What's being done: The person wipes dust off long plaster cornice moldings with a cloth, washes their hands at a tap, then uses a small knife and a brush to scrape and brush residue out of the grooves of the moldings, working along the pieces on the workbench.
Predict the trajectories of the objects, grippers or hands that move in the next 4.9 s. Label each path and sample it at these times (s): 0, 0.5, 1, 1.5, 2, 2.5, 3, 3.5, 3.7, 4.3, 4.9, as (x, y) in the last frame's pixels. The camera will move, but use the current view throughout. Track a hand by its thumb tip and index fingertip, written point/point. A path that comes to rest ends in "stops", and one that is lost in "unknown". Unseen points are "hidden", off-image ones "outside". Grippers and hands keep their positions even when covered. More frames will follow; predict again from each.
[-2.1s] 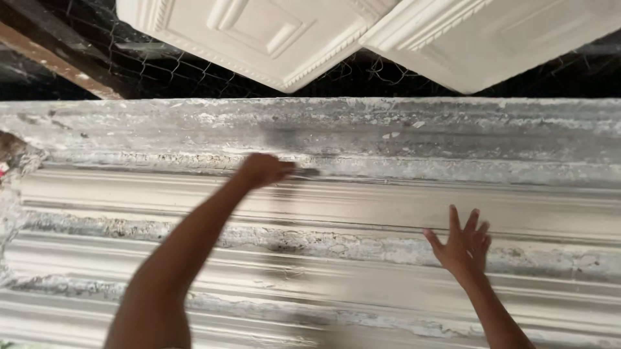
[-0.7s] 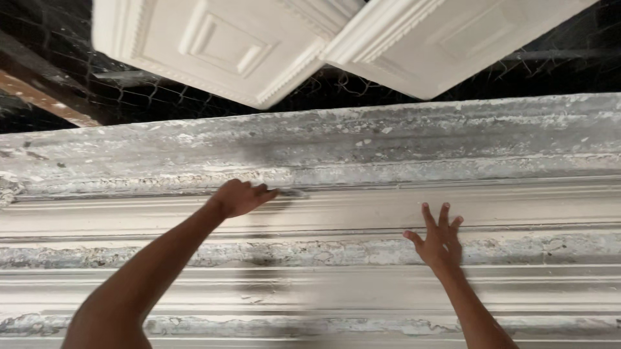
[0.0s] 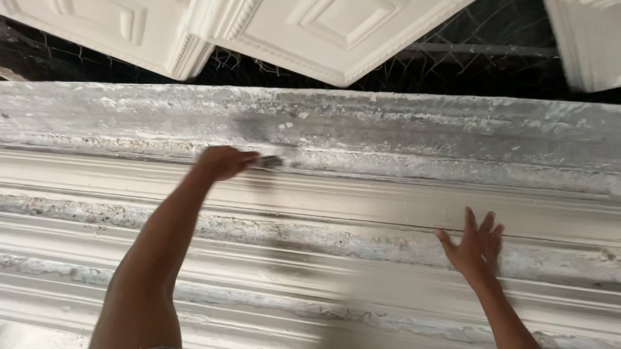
small metal putty knife with dark handle: (261, 162) (344, 172) (394, 187) (281, 175) (460, 185) (347, 164) (471, 177) (424, 173) (512, 182) (501, 196) (528, 189)
left hand: (263, 165)/(265, 153) (334, 176)/(337, 163) (371, 186)/(375, 184) (263, 175)/(280, 172) (446, 182)/(438, 183) (342, 165)/(329, 162) (459, 181)/(452, 179) (419, 180)/(411, 177) (499, 182)/(486, 183) (476, 195)/(484, 190) (511, 191)/(498, 187)
right hand: (432, 231)/(461, 206) (440, 236)/(469, 207) (442, 239)/(472, 210) (439, 239)/(468, 211) (443, 237)/(464, 212) (519, 239)/(558, 213) (527, 244)/(562, 218) (525, 246)/(561, 220) (529, 246)/(564, 221) (525, 246)/(562, 221) (533, 250)/(547, 226)

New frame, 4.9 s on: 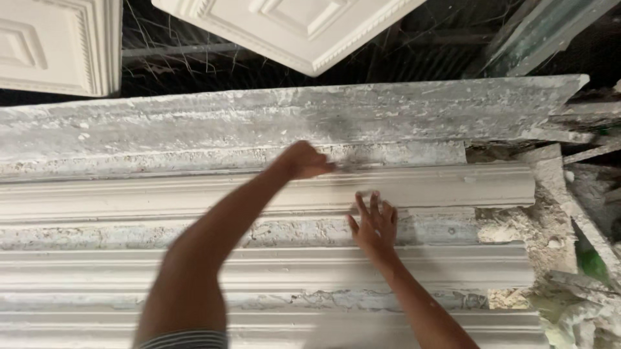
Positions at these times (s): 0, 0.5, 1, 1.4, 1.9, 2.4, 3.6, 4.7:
small metal putty knife with dark handle: (341, 165) (355, 166) (352, 174) (384, 173) (346, 172) (329, 164) (480, 164) (494, 170)
left hand: (324, 168)/(319, 166) (334, 170)/(342, 165) (325, 175)/(333, 166) (351, 174)/(361, 168) (343, 178)/(348, 175) (323, 169)/(320, 165) (469, 166)/(460, 166) (476, 169)/(472, 169)
right hand: (349, 219)/(359, 196) (423, 206)/(449, 179) (423, 211)/(445, 185) (422, 212)/(446, 188) (424, 210)/(446, 186) (423, 210)/(445, 186) (476, 212)/(529, 201) (476, 213)/(532, 203)

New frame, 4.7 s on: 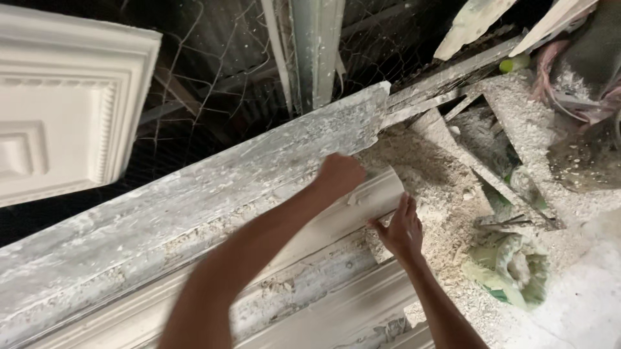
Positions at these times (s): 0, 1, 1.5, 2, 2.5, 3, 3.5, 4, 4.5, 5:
small metal putty knife with dark handle: (368, 173) outside outside outside outside outside outside outside outside outside
left hand: (353, 178)/(350, 178) outside outside outside outside outside outside outside outside outside
right hand: (369, 221)/(410, 191) outside/(145, 335) outside outside outside outside outside outside outside outside

